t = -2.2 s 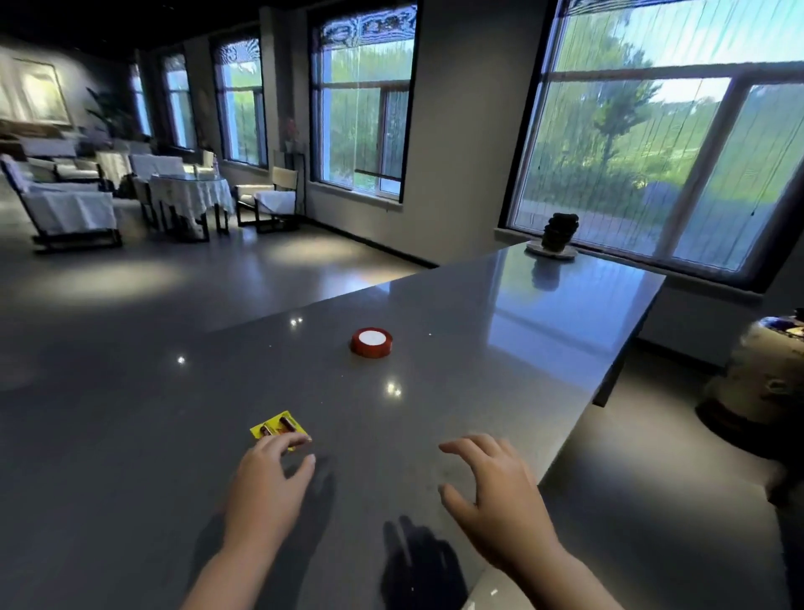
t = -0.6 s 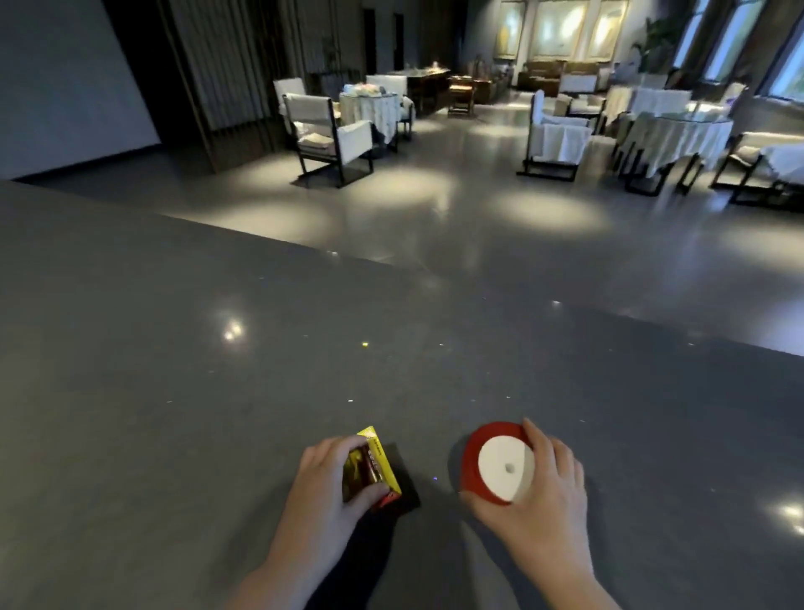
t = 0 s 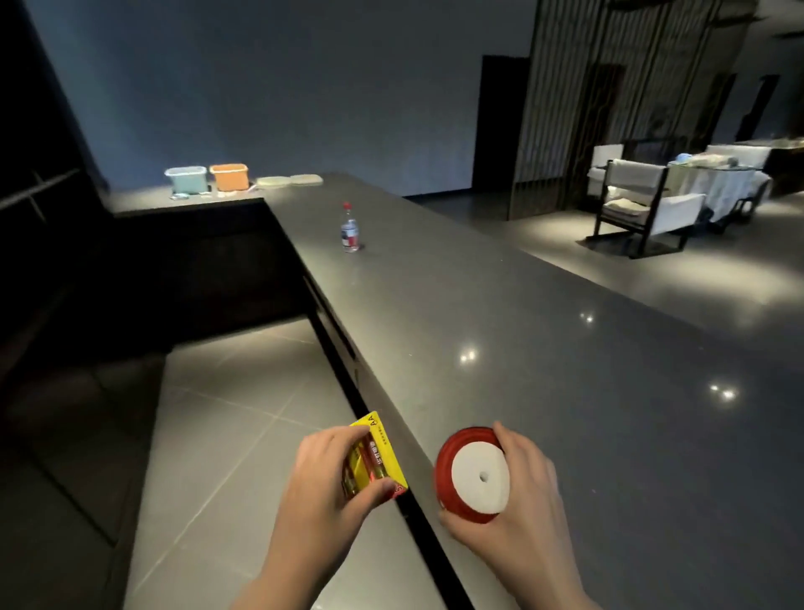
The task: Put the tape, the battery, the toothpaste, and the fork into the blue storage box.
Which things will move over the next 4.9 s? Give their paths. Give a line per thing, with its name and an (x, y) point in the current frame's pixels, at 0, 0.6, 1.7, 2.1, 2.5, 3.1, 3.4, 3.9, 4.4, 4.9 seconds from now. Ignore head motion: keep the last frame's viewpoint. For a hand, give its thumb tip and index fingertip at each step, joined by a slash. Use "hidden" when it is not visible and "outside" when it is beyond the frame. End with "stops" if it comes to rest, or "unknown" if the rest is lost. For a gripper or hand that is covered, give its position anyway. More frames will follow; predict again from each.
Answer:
yellow battery pack: (373, 458) (228, 338) (191, 221) (202, 201) (187, 192) (190, 174) (189, 168) (175, 162) (179, 162) (188, 175)
red tape roll: (475, 474) (295, 323) (229, 215) (234, 196) (215, 187) (214, 172) (216, 167) (203, 165) (193, 168) (197, 174)
left hand: (399, 488)/(377, 433) (246, 353)/(230, 325) (200, 227)/(189, 213) (211, 206)/(200, 195) (194, 196)/(184, 186) (196, 177)/(189, 170) (196, 171)/(188, 164) (181, 167)/(175, 159) (184, 165)/(178, 158) (190, 175)/(188, 171)
right hand: (439, 521)/(496, 417) (276, 350)/(298, 295) (217, 227)/(233, 201) (224, 205)/(236, 184) (207, 193)/(217, 177) (207, 178)/(215, 164) (209, 173)/(217, 159) (196, 170)/(204, 158) (189, 171)/(192, 162) (199, 178)/(194, 171)

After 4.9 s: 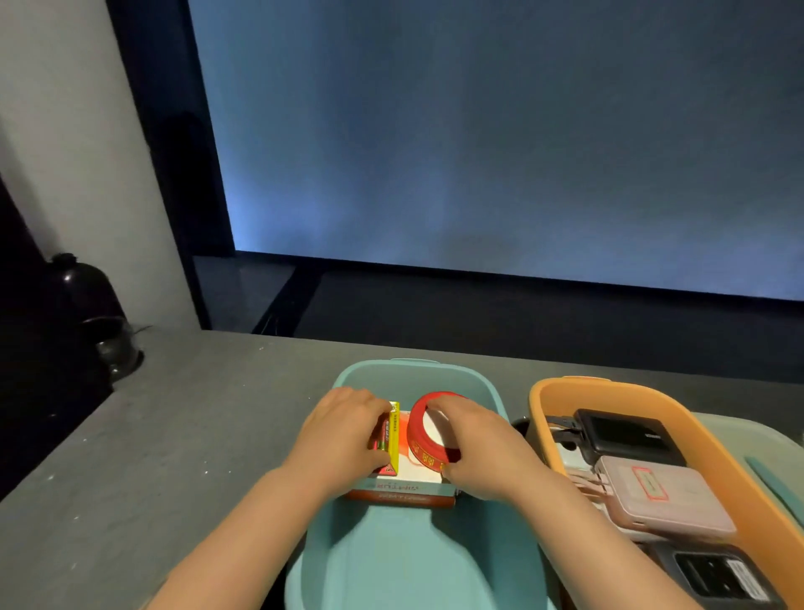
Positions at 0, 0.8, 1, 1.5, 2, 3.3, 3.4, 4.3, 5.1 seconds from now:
yellow battery pack: (388, 439) (370, 439) stops
small white battery: outside outside outside outside outside (366, 566) (369, 570) (339, 573) (339, 573)
small white battery: outside outside outside outside outside (407, 579) (406, 576) (410, 564) (346, 544)
left hand: (400, 449)/(397, 402) outside outside outside outside (362, 572)/(363, 540) (362, 581)/(368, 545) (360, 534)/(374, 513) (313, 537)/(323, 513)
right hand: (438, 467)/(424, 404) outside/(565, 607) outside outside outside outside/(416, 555) outside/(414, 545) (409, 607)/(426, 584) (365, 557)/(355, 526)

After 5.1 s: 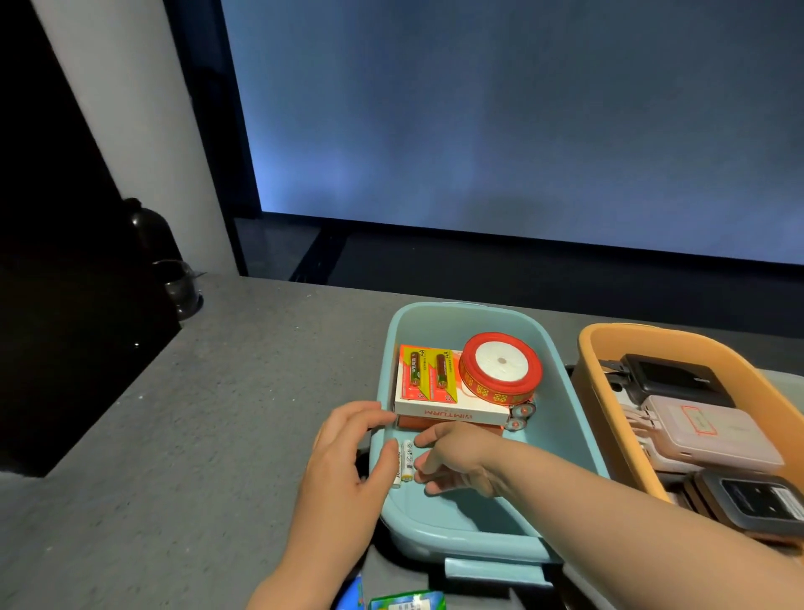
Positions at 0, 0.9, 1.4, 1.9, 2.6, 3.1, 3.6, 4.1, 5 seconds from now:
blue toothpaste tube: (350, 595) (350, 595) outside (351, 434) (414, 416) (438, 415) (456, 444) (426, 472) (432, 463)
green and blue striped box: (407, 602) (407, 602) outside (507, 458) (435, 483) (459, 481) stops
left hand: (392, 443)/(403, 422) outside/(363, 586) outside (367, 489)/(373, 445) (417, 449)/(424, 413) (442, 447)/(446, 408) (415, 459)/(417, 431) (410, 479)/(416, 456) outside
right hand: (426, 472)/(414, 448) outside outside (517, 559)/(502, 423) (444, 516)/(435, 437) (475, 416)/(458, 418) (460, 434)/(462, 442) (428, 467)/(444, 470) outside

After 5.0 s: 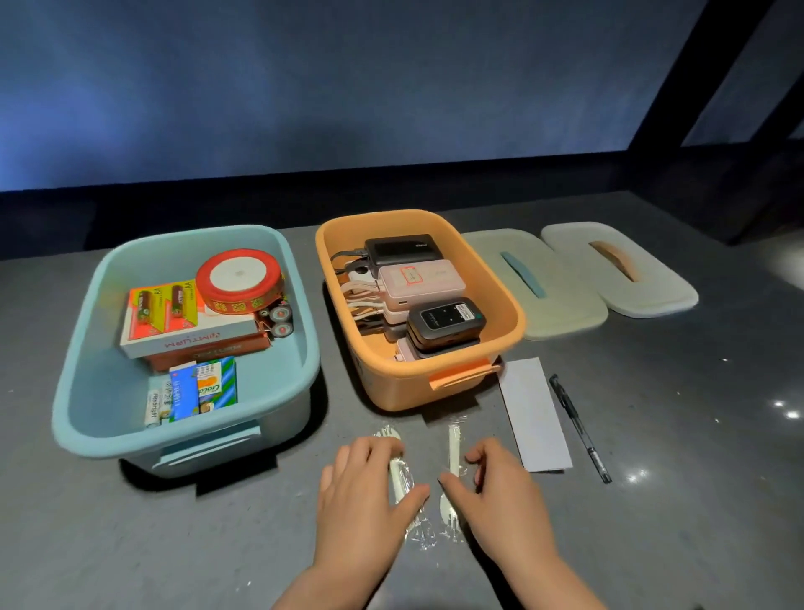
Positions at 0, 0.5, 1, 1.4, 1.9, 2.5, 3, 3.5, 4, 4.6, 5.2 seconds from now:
white plastic fork: (398, 474) (365, 467) (371, 478) (355, 449) (204, 343) (104, 326) (109, 337) (167, 330) (194, 384) (207, 384) (207, 384)
white plastic fork: (452, 482) (453, 501) (441, 511) (419, 447) (200, 351) (196, 328) (200, 387) hidden hidden hidden hidden
left hand: (433, 482)/(412, 452) (365, 506)/(375, 455) (364, 496)/(353, 492) (354, 495)/(336, 477) (229, 389)/(189, 374) (124, 364)/(92, 355) (128, 369)/(91, 354) (177, 361)/(153, 348) (136, 404)/(104, 379) (169, 380)/(155, 359) (536, 461)/(544, 441)
right hand: (439, 472)/(463, 462) (472, 480)/(447, 448) (447, 496)/(453, 491) (441, 466)/(447, 468) (228, 368)/(244, 371) (215, 339)/(219, 325) (219, 391)/(230, 382) (160, 346)/(174, 355) (194, 399)/(205, 402) (194, 369)/(218, 366) (580, 494)/(577, 479)

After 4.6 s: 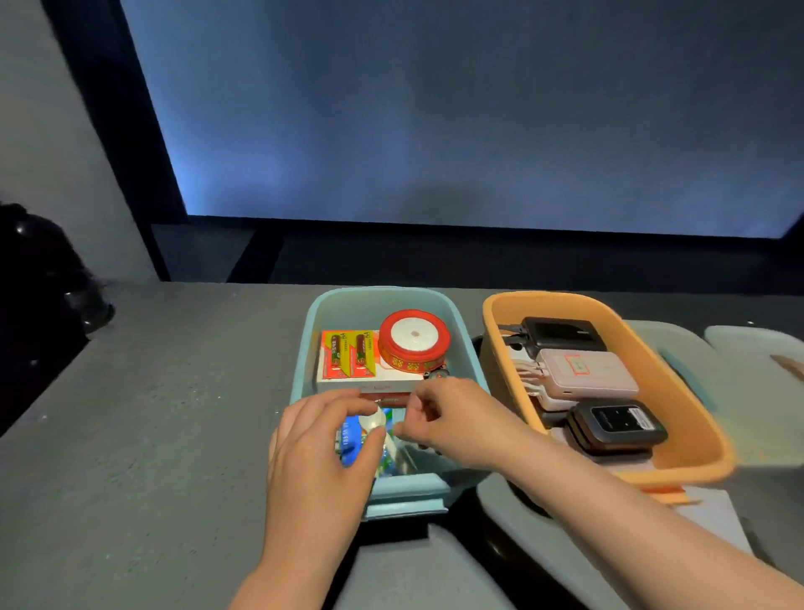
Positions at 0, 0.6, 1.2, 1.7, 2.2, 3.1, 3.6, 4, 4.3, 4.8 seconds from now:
folded white paper: (716, 516) (716, 516) (727, 563) (689, 502) (357, 387) (303, 348) (316, 369) (312, 412) (316, 430) (315, 438)
black pen: (803, 598) (803, 598) (793, 576) (753, 485) (538, 405) (495, 389) (494, 391) (477, 397) (484, 396) (476, 397)
left hand: (380, 436)/(381, 417) outside (736, 591)/(705, 519) (665, 563)/(695, 503) (345, 434)/(352, 378) (315, 393)/(323, 354) (304, 366)/(302, 328) (310, 355)/(326, 319) (328, 358)/(321, 340) (332, 354)/(330, 324)
right hand: (393, 427)/(413, 429) outside outside (753, 553)/(781, 571) (542, 476)/(563, 477) (497, 460)/(515, 462) (497, 464)/(514, 467) (482, 467)/(496, 471) (491, 468)/(506, 470) (480, 466)/(495, 467)

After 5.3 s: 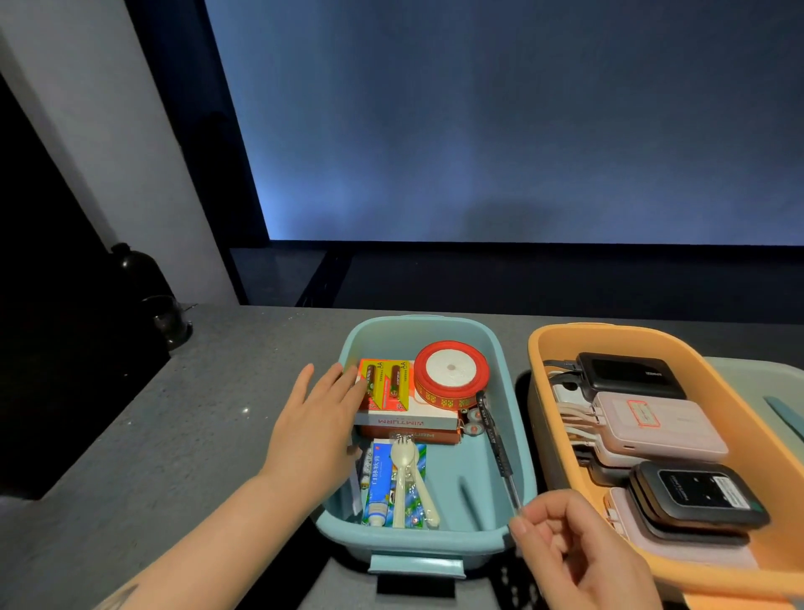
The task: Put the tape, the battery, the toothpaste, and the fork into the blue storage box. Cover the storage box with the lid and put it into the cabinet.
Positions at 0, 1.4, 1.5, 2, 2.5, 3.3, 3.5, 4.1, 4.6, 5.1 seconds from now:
folded white paper: (353, 484) (344, 427) stops
black pen: (498, 450) (437, 475) stops
left hand: (364, 440)/(369, 364) (383, 477)/(398, 483) (383, 479)/(398, 484) (383, 483)/(397, 494) (431, 512)/(446, 492) outside outside outside outside outside/(794, 395)
right hand: (502, 537)/(516, 544) (444, 507)/(463, 518) (440, 508)/(454, 525) (432, 479)/(430, 481) (496, 519)/(482, 475) outside outside outside outside outside

